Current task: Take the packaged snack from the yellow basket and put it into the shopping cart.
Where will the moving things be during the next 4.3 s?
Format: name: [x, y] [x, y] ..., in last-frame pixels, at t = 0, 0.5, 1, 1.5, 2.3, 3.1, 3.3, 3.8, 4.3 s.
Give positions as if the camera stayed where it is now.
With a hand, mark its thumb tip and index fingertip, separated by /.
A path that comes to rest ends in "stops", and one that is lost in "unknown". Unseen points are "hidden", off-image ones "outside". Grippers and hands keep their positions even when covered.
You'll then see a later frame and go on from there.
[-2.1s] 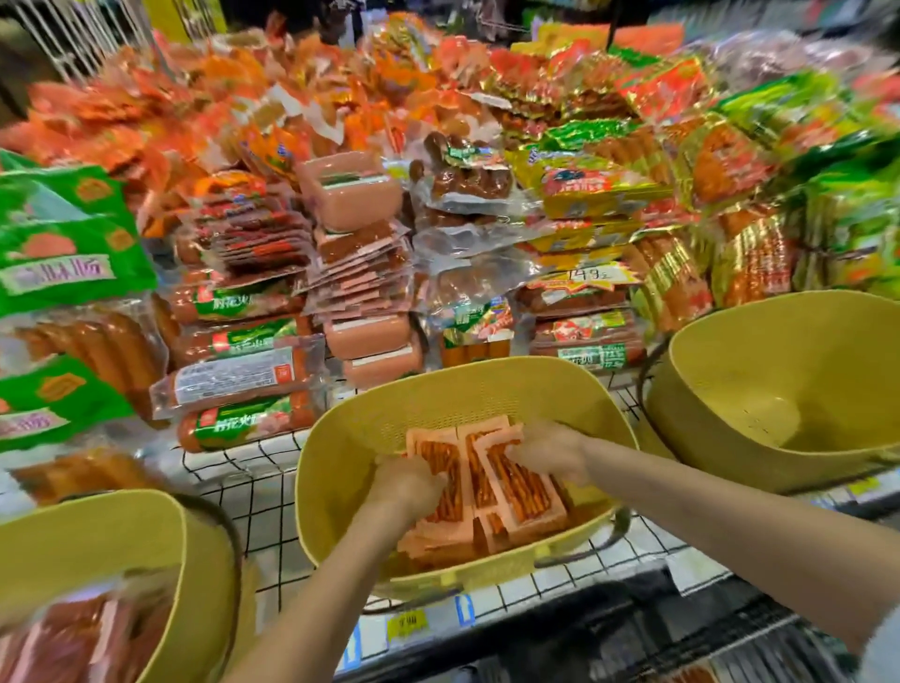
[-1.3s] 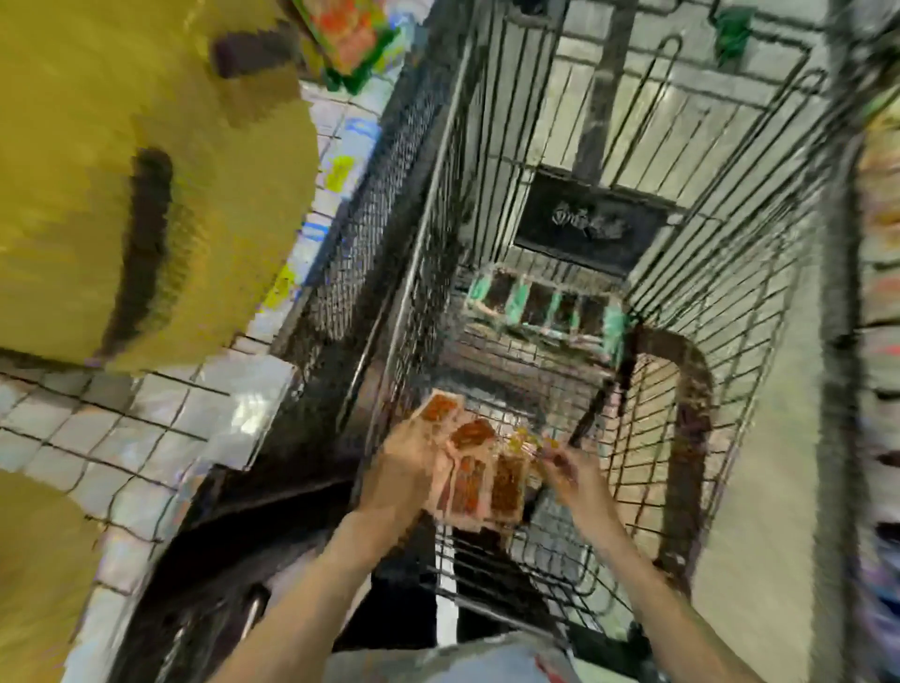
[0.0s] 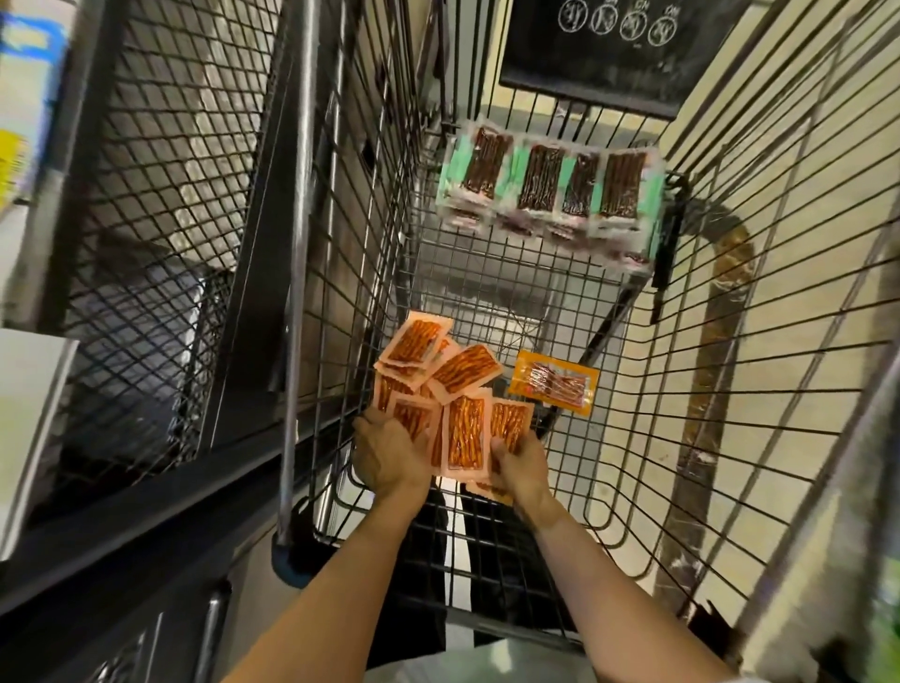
bunch of orange snack packets: [506, 434] [528, 433] [535, 423] [557, 439] [530, 427] [545, 401] [550, 405] [546, 422] [518, 417]
bunch of orange snack packets: [426, 352] [426, 352] [426, 352] [426, 352] [426, 352] [434, 350] [444, 357] [461, 364] [469, 370]
left hand: [426, 431]/[374, 416] [423, 428]/[415, 421] [469, 425]/[468, 408] [476, 443]/[435, 429] [523, 446]/[516, 434] [427, 340]/[405, 322] [438, 361]/[419, 326] [469, 378]/[451, 359] [463, 376]/[457, 356]
right hand: [483, 424]/[494, 423] [520, 429]/[520, 421] [521, 411]/[518, 405] [556, 417]/[556, 408] [536, 411]/[517, 407] [565, 385]/[544, 374] [572, 390]/[555, 375] [557, 408]/[555, 391] [504, 416]/[529, 410]

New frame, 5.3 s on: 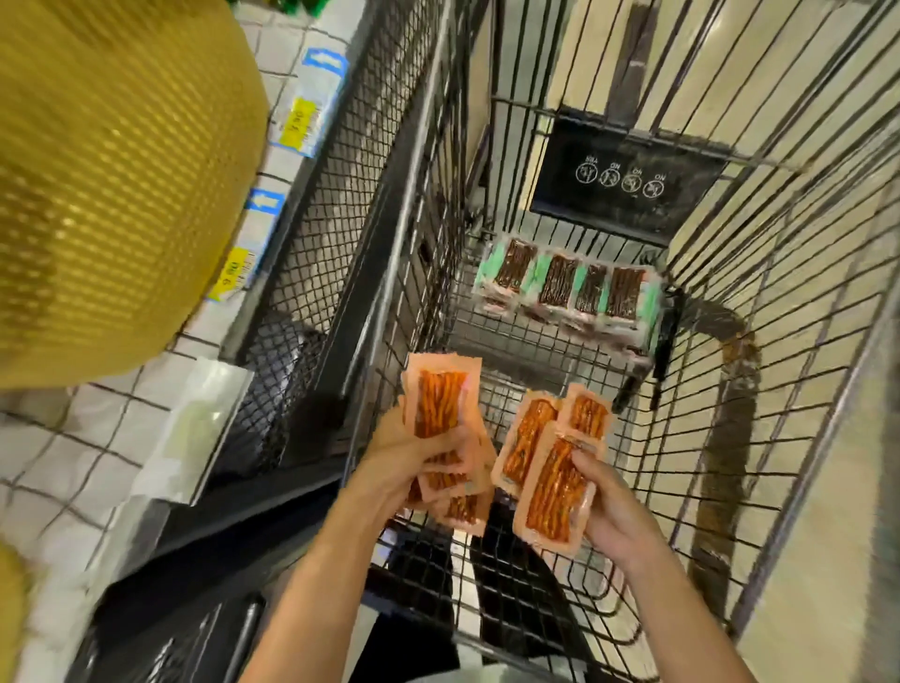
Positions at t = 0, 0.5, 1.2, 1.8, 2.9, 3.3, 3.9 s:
bunch of orange snack packets: [557, 472] hidden outside outside outside hidden hidden
bunch of orange snack packets: [444, 427] hidden outside outside outside hidden hidden
left hand: [469, 441]/[460, 410] outside outside outside outside unknown

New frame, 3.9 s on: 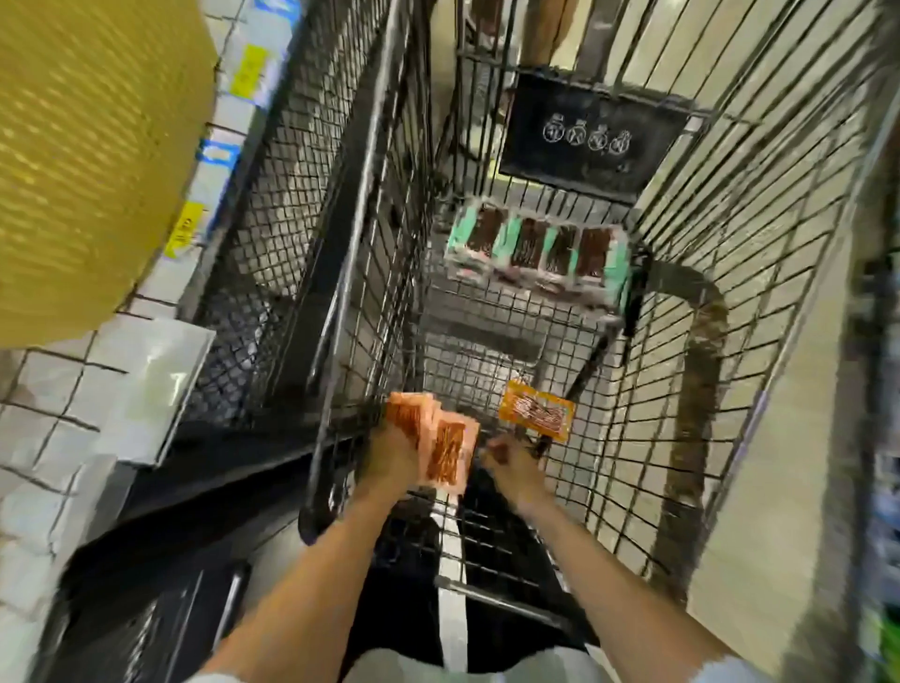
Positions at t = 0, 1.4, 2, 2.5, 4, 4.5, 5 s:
bunch of orange snack packets: [450, 452] [498, 457] [473, 429] [519, 435] [520, 431] [558, 462] [548, 443]
bunch of orange snack packets: [408, 420] [416, 421] [410, 415] [418, 423] [447, 414] stops
left hand: [403, 436]/[394, 428] [439, 430]/[390, 414] [436, 420]/[447, 435] [435, 429]/[385, 412] [520, 436]/[489, 404] [509, 415]/[526, 371] [514, 465]/[530, 444]
right hand: [488, 457]/[483, 462] [494, 459]/[490, 447] [470, 422]/[452, 415] [517, 437]/[509, 431] [536, 413]/[506, 417] [563, 447]/[554, 443] [541, 434]/[527, 431]

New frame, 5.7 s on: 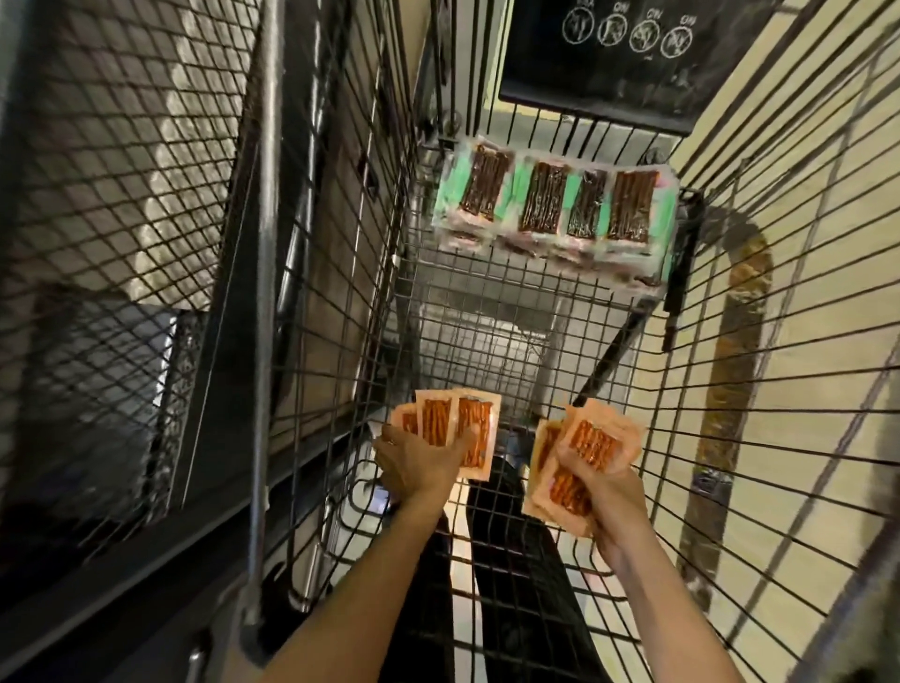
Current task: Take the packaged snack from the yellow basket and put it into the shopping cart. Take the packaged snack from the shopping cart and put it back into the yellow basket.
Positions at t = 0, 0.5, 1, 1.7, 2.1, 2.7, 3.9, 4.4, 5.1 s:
metal shopping cart: [527, 317] [527, 317] [527, 317] [527, 317] [527, 317] [527, 317] [527, 317] [580, 279] [581, 264]
bunch of orange snack packets: [449, 431] [451, 428] [422, 437] hidden hidden hidden hidden hidden hidden
left hand: [475, 428]/[394, 421] [468, 444]/[422, 427] [458, 456]/[418, 411] unknown
right hand: [555, 453]/[564, 445] [547, 469]/[551, 454] [574, 490]/[545, 418] unknown

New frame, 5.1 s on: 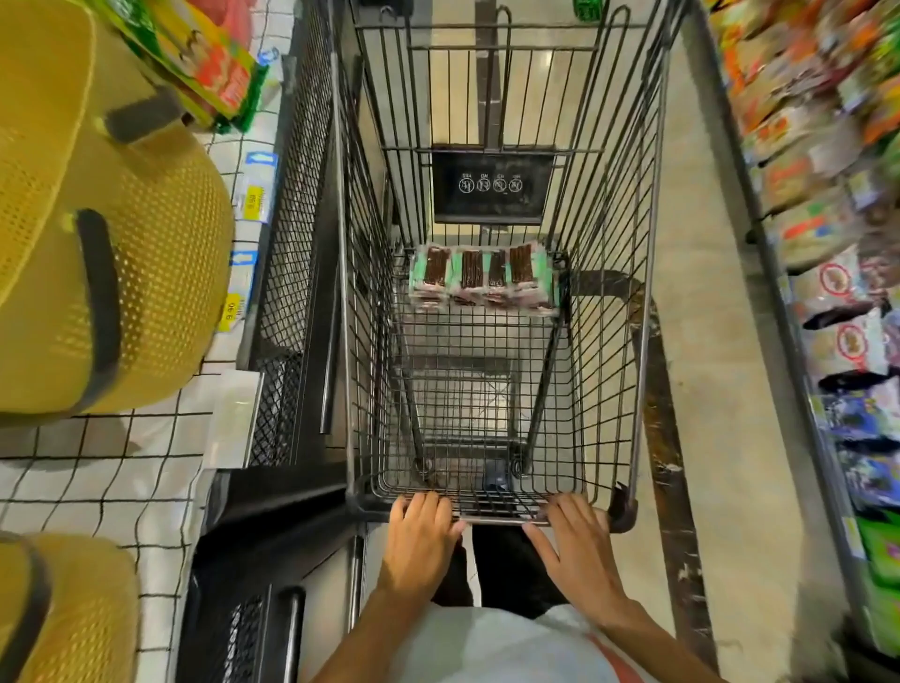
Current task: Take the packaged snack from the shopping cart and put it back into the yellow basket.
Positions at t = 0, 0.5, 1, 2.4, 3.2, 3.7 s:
metal shopping cart: [492, 303] [497, 213] [483, 163] [476, 190] stops
bunch of green-edged dark snack packets: [432, 270] [432, 270] [432, 270] [431, 197] [425, 192] [408, 113]
bunch of green-edged dark snack packets: [526, 268] [526, 268] [526, 268] [517, 196] [527, 187] [502, 96]
left hand: [455, 534]/[446, 537] [468, 408]/[451, 423] [458, 349]/[444, 347] [444, 171]/[420, 176] [440, 166]/[421, 167] [428, 63]/[413, 76]
right hand: [525, 538]/[539, 533] [528, 427]/[542, 424] [518, 350]/[529, 346] [498, 172]/[528, 183] [506, 166]/[517, 172] [484, 60]/[483, 73]

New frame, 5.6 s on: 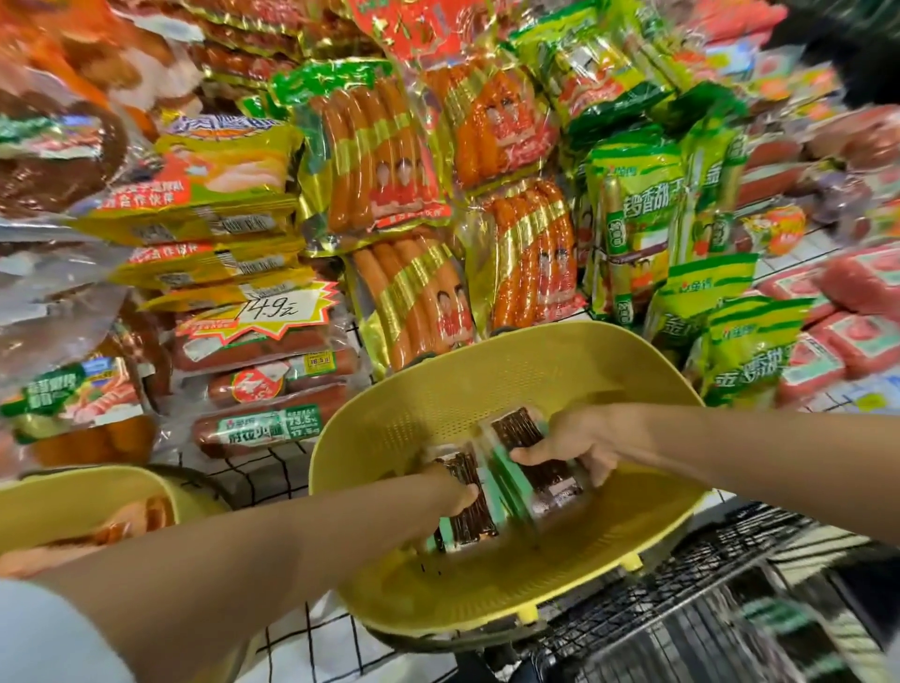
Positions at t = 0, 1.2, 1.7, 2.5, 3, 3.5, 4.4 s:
bunch of green-edged dark snack packets: [464, 497] hidden hidden hidden hidden [638, 571] hidden
bunch of green-edged dark snack packets: [532, 459] hidden hidden hidden hidden [683, 525] hidden
bunch of green-edged dark snack packets: [805, 646] [805, 646] [808, 639] [813, 653] [848, 625] [865, 566] [463, 480]
bunch of green-edged dark snack packets: outside outside outside outside outside outside [535, 449]
left hand: [466, 490]/[418, 473] [793, 610]/[779, 604] [817, 657]/[779, 615] [823, 677]/[811, 653] [859, 646]/[853, 628] outside/[798, 497] [493, 468]/[449, 452]
right hand: [510, 465]/[544, 447] outside [824, 672]/outside [834, 673]/outside outside outside [500, 443]/[514, 425]

